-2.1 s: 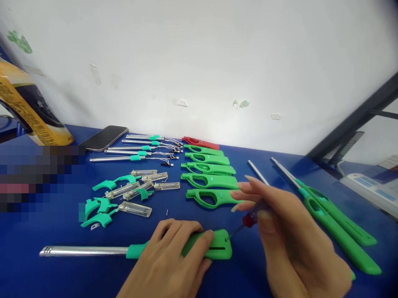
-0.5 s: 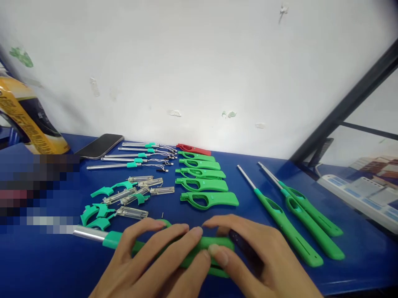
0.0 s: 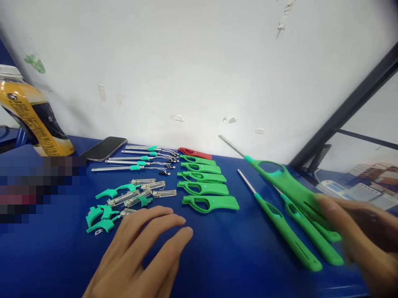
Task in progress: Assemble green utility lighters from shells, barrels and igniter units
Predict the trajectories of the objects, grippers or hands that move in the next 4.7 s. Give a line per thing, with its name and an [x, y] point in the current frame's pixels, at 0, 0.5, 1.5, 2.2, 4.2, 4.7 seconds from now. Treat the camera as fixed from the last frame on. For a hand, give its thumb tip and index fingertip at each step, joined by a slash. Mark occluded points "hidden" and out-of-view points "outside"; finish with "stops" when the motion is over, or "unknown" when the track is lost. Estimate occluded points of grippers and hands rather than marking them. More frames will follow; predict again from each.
small red-handled screwdriver: hidden hidden [239, 217] hidden [245, 204] [245, 204]
green lighter shell half: [211, 203] [211, 203] [209, 203] [211, 231] [212, 260] [212, 260]
green lighter shell half: hidden hidden [208, 207] [210, 237] [202, 228] [202, 223]
metal barrel with teal collar and wired igniter: [134, 168] [134, 168] [134, 168] [134, 168] hidden [123, 160]

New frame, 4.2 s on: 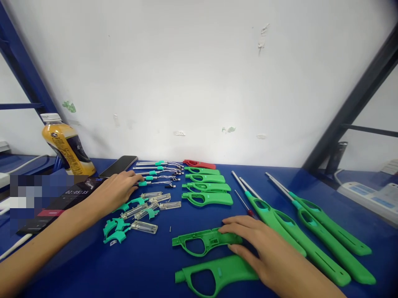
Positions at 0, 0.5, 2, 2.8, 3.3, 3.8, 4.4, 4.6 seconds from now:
green lighter shell half: [219, 273] [219, 273] [280, 272] [237, 218] stops
green lighter shell half: [210, 240] [209, 235] [194, 258] [206, 272] [207, 263] [211, 261] stops
metal barrel with teal collar and wired igniter: hidden [134, 177] hidden hidden [156, 253] [162, 261] [165, 261] [165, 264]
right hand: [232, 242]/[217, 233] [226, 243]/[218, 240] [290, 284]/[277, 267] [228, 269]/[210, 252] [226, 273]/[211, 252] [228, 262]/[215, 252] stops

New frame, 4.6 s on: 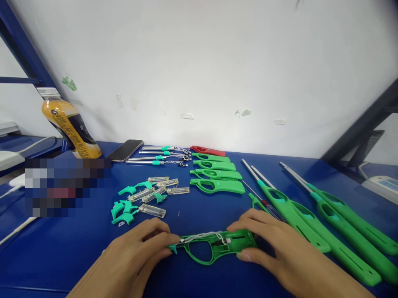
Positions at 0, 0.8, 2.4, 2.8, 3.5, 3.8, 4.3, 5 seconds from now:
teal plastic trigger: [160, 197] [160, 197] [160, 197] [160, 197] [208, 247] [213, 246] stops
left hand: [166, 239]/[176, 247] [159, 239]/[184, 240] [147, 209]/[156, 202] [156, 195]/[159, 192] [180, 242]/[202, 242] [185, 241]/[203, 245] [182, 241]/[201, 244] [186, 239]/[204, 243]
right hand: [237, 246]/[225, 238] [230, 251]/[223, 248] [226, 249]/[226, 255] [228, 248]/[226, 255] [228, 250]/[229, 256] [226, 250]/[228, 254] [227, 248]/[229, 259] [224, 249]/[227, 257]

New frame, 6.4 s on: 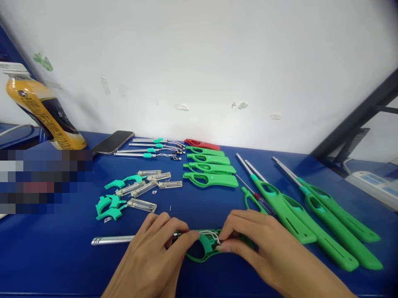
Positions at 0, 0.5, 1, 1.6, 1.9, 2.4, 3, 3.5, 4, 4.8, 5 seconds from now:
green lighter shell half: [215, 245] [215, 246] [215, 246] [215, 246] [214, 246] [214, 245] [212, 244] [212, 244] [212, 243] [211, 242] [203, 245]
metal barrel with teal collar and wired igniter: [164, 238] [164, 239] [164, 239] [164, 239] [164, 240] [161, 242] [159, 243] [159, 243] [157, 242] [155, 243] [151, 245]
teal plastic trigger: [206, 243] [207, 244] [206, 242] [205, 242] [205, 242] [205, 243] [203, 245] [203, 245] [202, 245] [199, 244] [197, 246]
left hand: [172, 237]/[198, 235] [174, 239]/[198, 237] [171, 237]/[198, 235] [177, 237]/[198, 234] [180, 235]/[197, 233] [191, 242]/[205, 239] [193, 246]/[202, 244] [191, 244]/[202, 243] [191, 241]/[203, 241] [183, 237]/[199, 231] [151, 206]/[160, 205]
right hand: [216, 242]/[220, 250] [215, 244]/[218, 250] [217, 245]/[218, 250] [215, 245]/[217, 253] [215, 247]/[219, 250] [213, 245]/[224, 257] [213, 243]/[225, 258] [219, 247]/[225, 266] [230, 249]/[218, 262] [241, 202]/[235, 198] [224, 205]/[215, 203]

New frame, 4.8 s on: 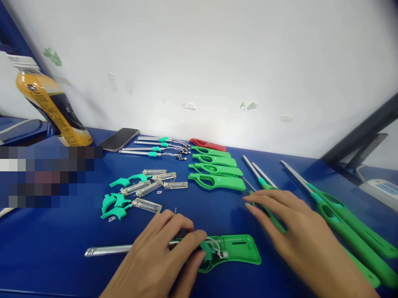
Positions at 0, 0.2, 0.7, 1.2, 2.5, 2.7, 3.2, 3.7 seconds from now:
green lighter shell half: [221, 250] [212, 254] stops
clear plastic fuel tank: [147, 205] [152, 207] [163, 213] [215, 209] [203, 219] [202, 222] [206, 221] [202, 231]
small metal valve lever: [159, 192] [159, 192] [159, 192] [159, 192] [172, 206] [179, 211] [181, 211] [182, 220]
left hand: [190, 242]/[206, 236] [157, 207]/[166, 207] [151, 208]/[162, 208] [147, 196]/[156, 193] [165, 203]/[171, 210] [170, 209]/[181, 216] [178, 209]/[182, 217] [185, 215]/[174, 213]
right hand: [250, 207]/[243, 202] [232, 210]/[222, 207] [209, 224]/[199, 212] [219, 212]/[211, 204] [208, 221]/[199, 219] [211, 219]/[196, 215] [220, 233]/[199, 237] [216, 238]/[198, 251]

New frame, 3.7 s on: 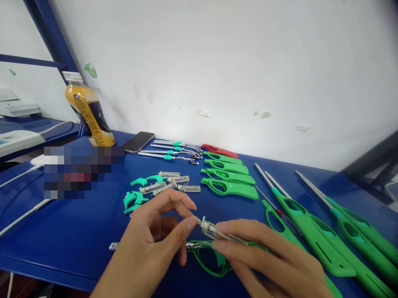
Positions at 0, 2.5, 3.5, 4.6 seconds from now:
clear plastic fuel tank: [219, 233] [240, 231] [254, 262] [241, 240]
small metal valve lever: [199, 221] [224, 230] hidden [228, 241]
right hand: [231, 242]/[217, 251] [254, 235]/[228, 220] [238, 245]/[225, 252] [235, 239]/[226, 242]

